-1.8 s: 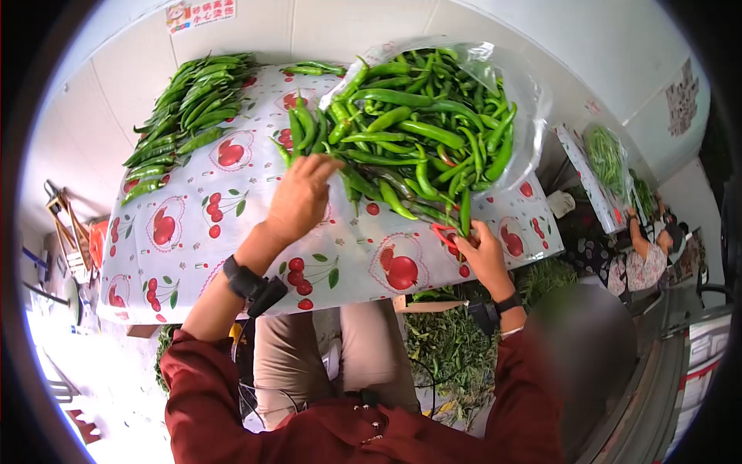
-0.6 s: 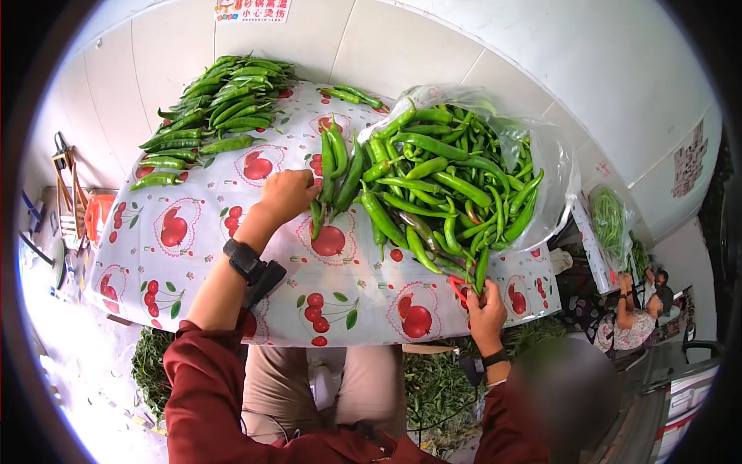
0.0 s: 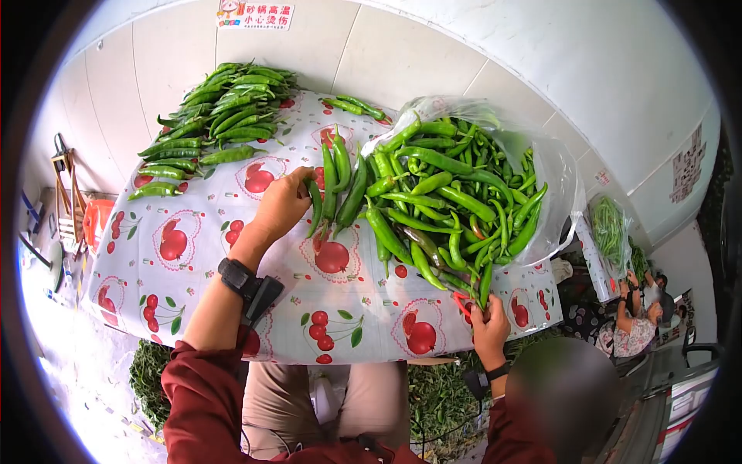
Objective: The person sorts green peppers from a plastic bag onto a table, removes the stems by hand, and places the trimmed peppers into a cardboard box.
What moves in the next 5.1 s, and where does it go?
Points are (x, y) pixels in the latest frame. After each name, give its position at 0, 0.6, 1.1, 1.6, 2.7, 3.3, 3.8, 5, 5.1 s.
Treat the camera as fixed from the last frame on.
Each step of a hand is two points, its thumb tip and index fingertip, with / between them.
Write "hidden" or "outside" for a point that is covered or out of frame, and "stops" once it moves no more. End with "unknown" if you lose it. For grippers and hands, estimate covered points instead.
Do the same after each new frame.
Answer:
small dark green pepper: (314, 206) (304, 164) (330, 216) hidden hidden hidden hidden hidden hidden
long green pepper: (329, 181) (329, 181) (329, 181) (334, 186) (191, 153) hidden hidden hidden hidden
large dark green pepper: (354, 194) (354, 194) (354, 194) (354, 194) (354, 194) (354, 194) (365, 194) (280, 223) (283, 225)
left hand: (305, 197)/(312, 177) (294, 179)/(305, 154) (316, 222)/(336, 209) (336, 196)/(343, 170) (179, 162)/(191, 139) (331, 228)/(361, 224) (347, 229)/(368, 225) (286, 180)/(289, 184) (284, 182)/(289, 184)
right hand: (473, 309)/(486, 298) (475, 309)/(487, 298) (475, 308)/(486, 297) (475, 307)/(486, 296) (476, 307)/(486, 295) (474, 308)/(488, 298) (474, 307)/(488, 299) (335, 202)/(343, 191) (335, 200)/(341, 191)

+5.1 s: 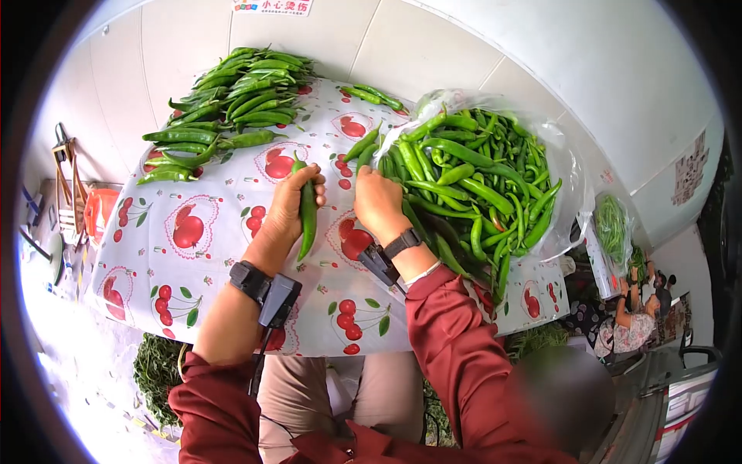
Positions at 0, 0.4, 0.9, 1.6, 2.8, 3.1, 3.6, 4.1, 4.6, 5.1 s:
curved green pepper: (366, 155) (315, 183) (312, 185) (243, 111) hidden hidden hidden hidden hidden hidden
large dark green pepper: (307, 211) (305, 211) (299, 212) (238, 115) hidden hidden hidden hidden hidden hidden
straight green pepper: (361, 145) (361, 145) (361, 145) (361, 145) (349, 144) (272, 97) hidden hidden hidden hidden
short thick green pepper: hidden hidden (388, 172) (388, 172) (388, 172) (388, 172) (388, 172) (388, 172) (384, 175) (369, 183)
left hand: (312, 167)/(316, 170) (301, 166)/(316, 167) (302, 156)/(317, 162) (250, 121)/(251, 96) (324, 146)/(329, 139) (250, 106)/(257, 92) (365, 148)/(372, 133) (378, 167)/(407, 172) (368, 182)/(395, 183) (370, 190)/(390, 181)
right hand: (360, 188)/(366, 179) (335, 205)/(329, 188) (331, 206)/(328, 202) (333, 213)/(328, 211) (334, 216)/(329, 212) (334, 215)/(329, 212) (335, 213)/(332, 210) (337, 215)/(337, 215) (332, 214)/(327, 212) (334, 216)/(328, 215)

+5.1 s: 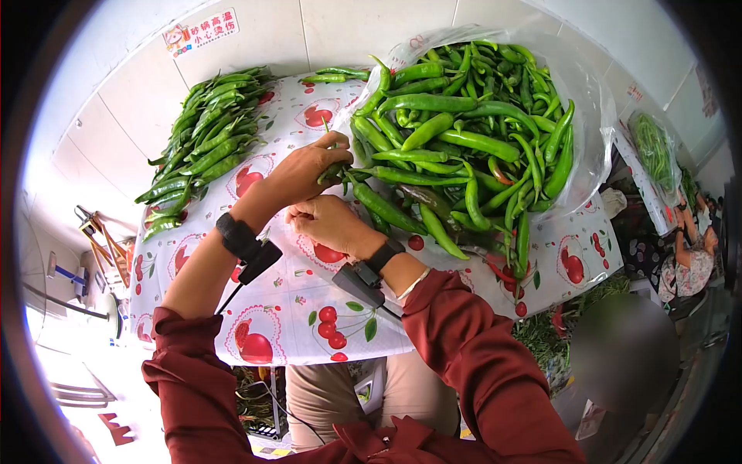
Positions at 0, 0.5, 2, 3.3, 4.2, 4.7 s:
short thick green pepper: (333, 173) (268, 172) hidden hidden hidden hidden
slender green pepper: (342, 159) (342, 159) (342, 135) (223, 131) hidden hidden
left hand: (331, 182)/(349, 165) (286, 180)/(285, 159) (331, 154)/(319, 153) (229, 154)/(215, 141) (356, 199)/(384, 184) (364, 194)/(374, 194)
right hand: (296, 222)/(292, 222) (295, 218)/(294, 213) (294, 212)/(304, 208) (295, 218)/(295, 214) (289, 222)/(288, 210) (294, 215)/(292, 205)

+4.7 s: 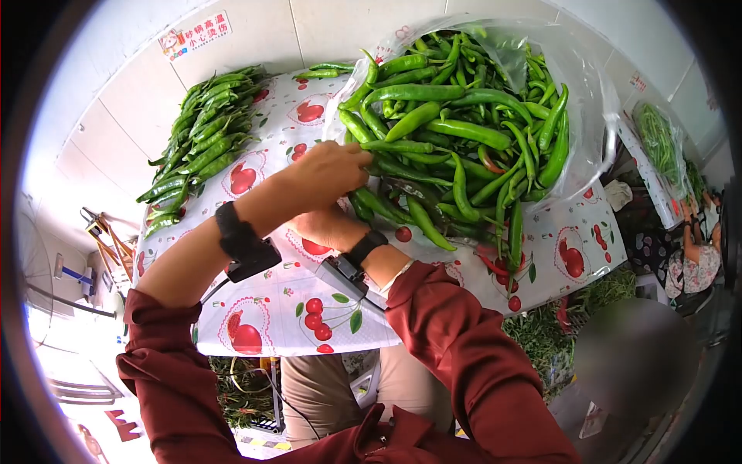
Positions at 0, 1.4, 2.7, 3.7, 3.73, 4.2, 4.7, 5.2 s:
pair of dark green peppers: (371, 201) (253, 189) (270, 198) (160, 187) (161, 188) (155, 190) stops
left hand: (348, 186)/(359, 186) (261, 202)/(263, 205) (284, 212)/(281, 159) (159, 201)/(161, 178) (160, 201)/(161, 178) (166, 210)/(166, 194) stops
right hand: (282, 209)/(281, 199) (270, 209)/(274, 198) (288, 192)/(278, 198) unknown

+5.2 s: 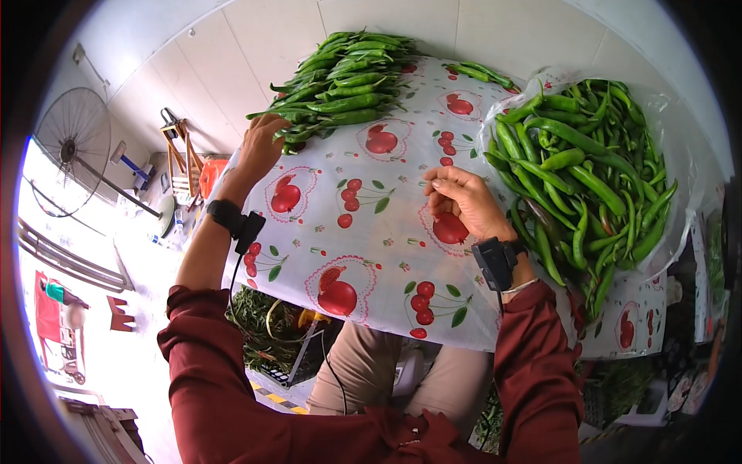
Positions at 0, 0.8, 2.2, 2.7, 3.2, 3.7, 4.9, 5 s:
pair of thick green peppers: hidden (535, 155) (424, 159) (418, 171) (422, 185) (406, 184) (354, 70) (355, 69)
left hand: (281, 139)/(288, 124) (528, 157)/(541, 149) (409, 185)/(404, 154) (412, 204)/(394, 172) (415, 218)/(410, 175) (399, 213)/(391, 179) (344, 80)/(354, 59) (344, 83)/(356, 59)
right hand: (440, 180)/(428, 178) (437, 179)/(427, 182) (446, 176)/(432, 175) (456, 164)/(443, 175) (448, 171)/(438, 166) (446, 171)/(433, 174) (441, 178)/(429, 174) (441, 178)/(429, 174)

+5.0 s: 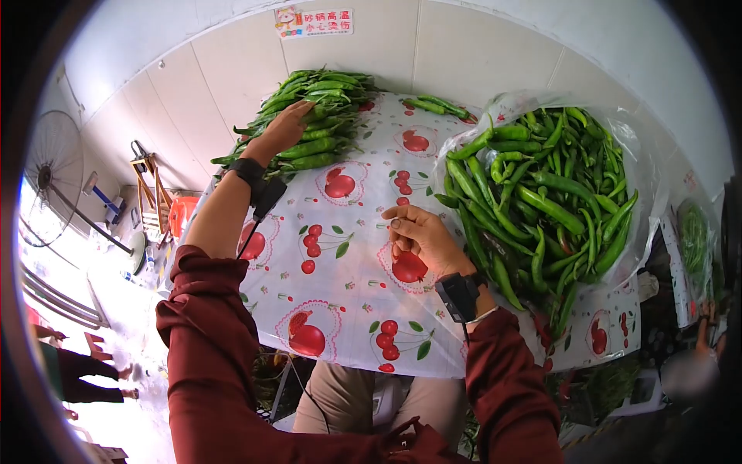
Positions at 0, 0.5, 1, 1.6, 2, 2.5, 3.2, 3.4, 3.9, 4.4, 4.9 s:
pair of long green peppers: hidden (478, 147) (478, 147) (472, 153) (473, 156) (507, 108) (359, 166) (364, 165) (379, 182) (409, 189) (382, 204)
left hand: (302, 127)/(314, 101) (332, 129)/(339, 94) (457, 217)/(482, 193) (453, 210)/(478, 197) (460, 198)/(478, 194) (501, 143)/(497, 130) (367, 177)/(377, 173) (364, 179)/(373, 171) (365, 216)/(370, 218) (403, 242)/(394, 209) (361, 222)/(394, 206)
right hand: (396, 221)/(385, 217) (397, 222)/(387, 220) (397, 223)/(394, 228) (398, 227)/(402, 231) (397, 223)/(398, 232) (397, 221)/(387, 220) (395, 223)/(385, 218) (397, 220)/(388, 220) (403, 214)/(390, 213) (402, 218)/(397, 216) (387, 240)/(387, 238)

